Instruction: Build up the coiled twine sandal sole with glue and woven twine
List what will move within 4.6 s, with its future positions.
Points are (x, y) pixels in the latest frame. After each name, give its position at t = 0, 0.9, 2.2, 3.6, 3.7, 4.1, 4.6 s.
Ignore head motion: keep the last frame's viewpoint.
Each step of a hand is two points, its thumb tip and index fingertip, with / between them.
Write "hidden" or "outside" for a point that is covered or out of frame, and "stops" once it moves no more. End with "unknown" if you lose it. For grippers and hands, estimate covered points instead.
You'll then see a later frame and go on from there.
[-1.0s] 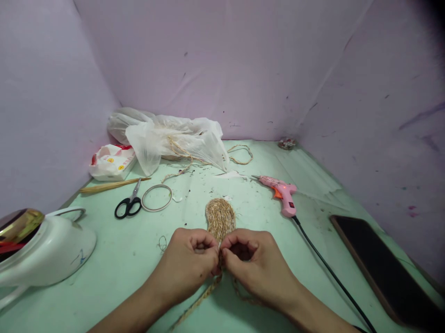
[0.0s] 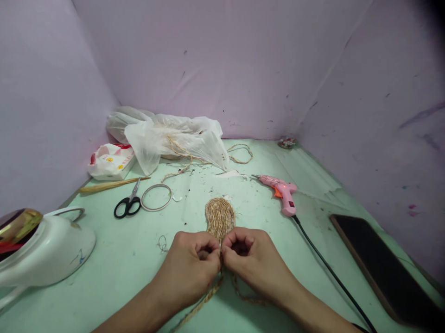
short braided twine strand: (208, 296) (218, 264) (211, 293) (228, 273) (221, 276) (202, 280) (185, 292)
left hand: (217, 255)/(220, 268) (217, 253)/(221, 265) (218, 252)/(220, 265) (219, 239)/(217, 247) (219, 234)/(215, 244) (218, 234)/(212, 242) (221, 247)/(214, 252)
right hand: (227, 253)/(225, 256) (228, 252)/(225, 253) (225, 251)/(218, 252) (221, 240)/(223, 238) (222, 240)/(220, 239) (229, 238)/(223, 239) (236, 236)/(238, 247)

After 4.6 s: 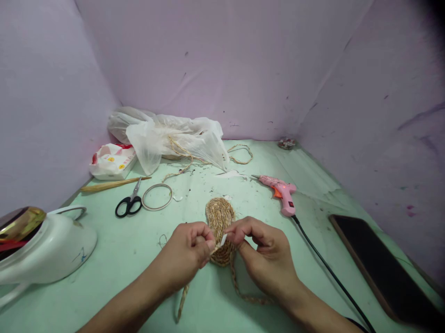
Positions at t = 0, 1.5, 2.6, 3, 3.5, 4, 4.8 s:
short braided twine strand: (186, 290) (224, 246) (277, 288) (261, 282) (246, 278) (247, 280) (250, 284)
left hand: (221, 246)/(214, 251) (222, 234)/(217, 242) (215, 231)/(210, 234) (219, 241)/(223, 247) (209, 257)/(206, 275) (216, 250)/(212, 270) (212, 211)/(216, 238)
right hand: (236, 235)/(238, 245) (213, 252)/(216, 239) (227, 236)/(229, 249) (220, 243)/(221, 257) (223, 249)/(216, 282) unknown

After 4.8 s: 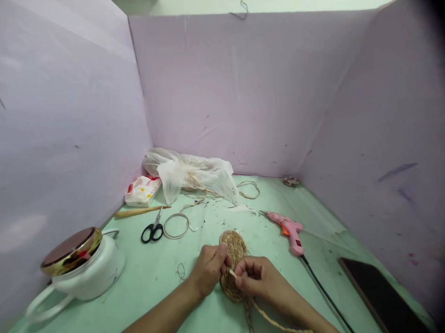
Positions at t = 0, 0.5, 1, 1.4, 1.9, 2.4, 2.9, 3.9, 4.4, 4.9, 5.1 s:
short braided twine strand: (264, 314) (260, 319) (265, 320) (263, 323) (254, 298) (269, 301) (261, 276) (241, 303) (207, 271) (236, 241) (250, 241)
left hand: (228, 243)/(232, 270) (229, 243)/(232, 272) (226, 241)/(230, 265) (224, 241)/(228, 263) (233, 266)/(231, 269) (196, 226)/(198, 230) (183, 257)/(185, 249) (234, 262)/(238, 270) (219, 241)/(216, 253) (237, 240)/(240, 239) (249, 239)/(248, 222)
right hand: (231, 284)/(239, 283) (229, 288)/(237, 286) (234, 287)/(238, 284) (231, 281)/(237, 283) (233, 271)/(239, 277) (241, 251)/(243, 258) (249, 246)/(251, 248) (230, 272)/(237, 281) (251, 242)/(252, 249) (257, 237)/(251, 235) (254, 244)/(245, 236)

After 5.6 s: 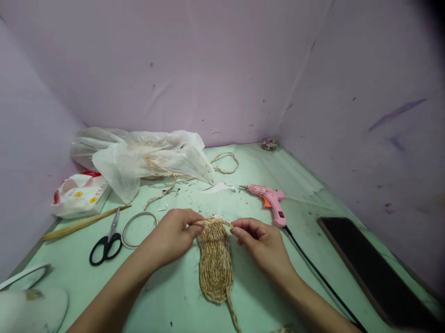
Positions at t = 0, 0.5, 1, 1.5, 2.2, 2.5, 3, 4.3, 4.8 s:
coiled twine sandal sole: (216, 262) (216, 262) (216, 262) (216, 262) (216, 262) (191, 269) (200, 270) stops
short braided twine strand: (208, 222) (208, 223) (206, 222) (206, 221) (200, 209) (198, 210) (189, 209) (207, 219) (207, 225)
left hand: (205, 228)/(211, 233) (205, 228)/(200, 241) (203, 234)/(200, 241) (205, 232)/(198, 242) (201, 226)/(196, 233) (197, 225)/(189, 233) (186, 225)/(182, 231) (199, 234)/(194, 242) unknown
right hand: (234, 228)/(230, 228) (232, 228)/(228, 228) (232, 234)/(226, 233) (231, 235)/(224, 233) (229, 242)/(230, 225) (216, 275)/(206, 241) (213, 276)/(211, 266) outside (247, 232)/(241, 235)

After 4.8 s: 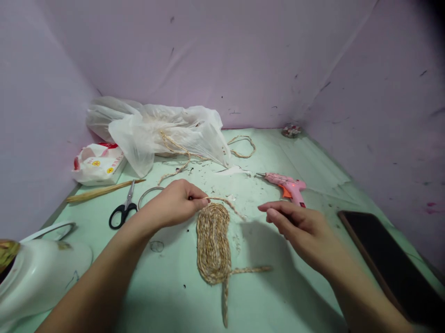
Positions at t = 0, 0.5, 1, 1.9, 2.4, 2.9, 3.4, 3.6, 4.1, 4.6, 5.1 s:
coiled twine sandal sole: (213, 244) (213, 244) (213, 244) (213, 244) (213, 244) (212, 242) (201, 249) (224, 248) stops
short braided twine strand: (224, 203) (225, 208) (216, 209) (214, 212) (212, 206) (201, 182) (188, 176) (187, 177) (197, 182) (204, 183) (228, 206)
right hand: (266, 214)/(258, 216) (237, 218)/(237, 232) (232, 217)/(228, 215) (232, 218)/(226, 215) (233, 220)/(233, 213) (219, 246)/(225, 245) (226, 227)/(221, 226) (216, 265)/(218, 258) (249, 273)/(245, 274) (231, 232)/(228, 214) (252, 201)/(246, 209)

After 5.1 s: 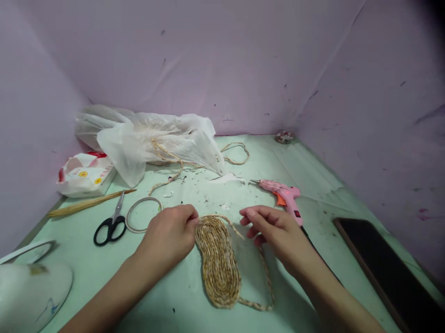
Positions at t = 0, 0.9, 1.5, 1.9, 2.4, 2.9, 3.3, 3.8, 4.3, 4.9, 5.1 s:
short braided twine strand: (221, 217) (210, 221) (209, 227) (212, 222) (216, 246) (211, 244) (205, 243) (196, 234) (190, 239) (172, 274) (174, 279)
left hand: (197, 221)/(196, 229) (195, 231)/(197, 235) (191, 238)/(197, 238) (193, 241)/(196, 241) (212, 242)/(208, 253) (207, 240)/(200, 254) (205, 235)/(204, 249) (192, 232)/(195, 242) (183, 240)/(183, 248) (187, 232)/(182, 241) (194, 230)/(188, 232)
right hand: (245, 212)/(239, 220) (230, 224)/(224, 225) (230, 229)/(222, 229) (233, 231)/(224, 228) (227, 239)/(216, 235) (241, 222)/(228, 206) (250, 222)/(239, 218) (227, 248)/(227, 245) (256, 213)/(252, 208) (224, 236)/(235, 244) (217, 251)/(226, 243)

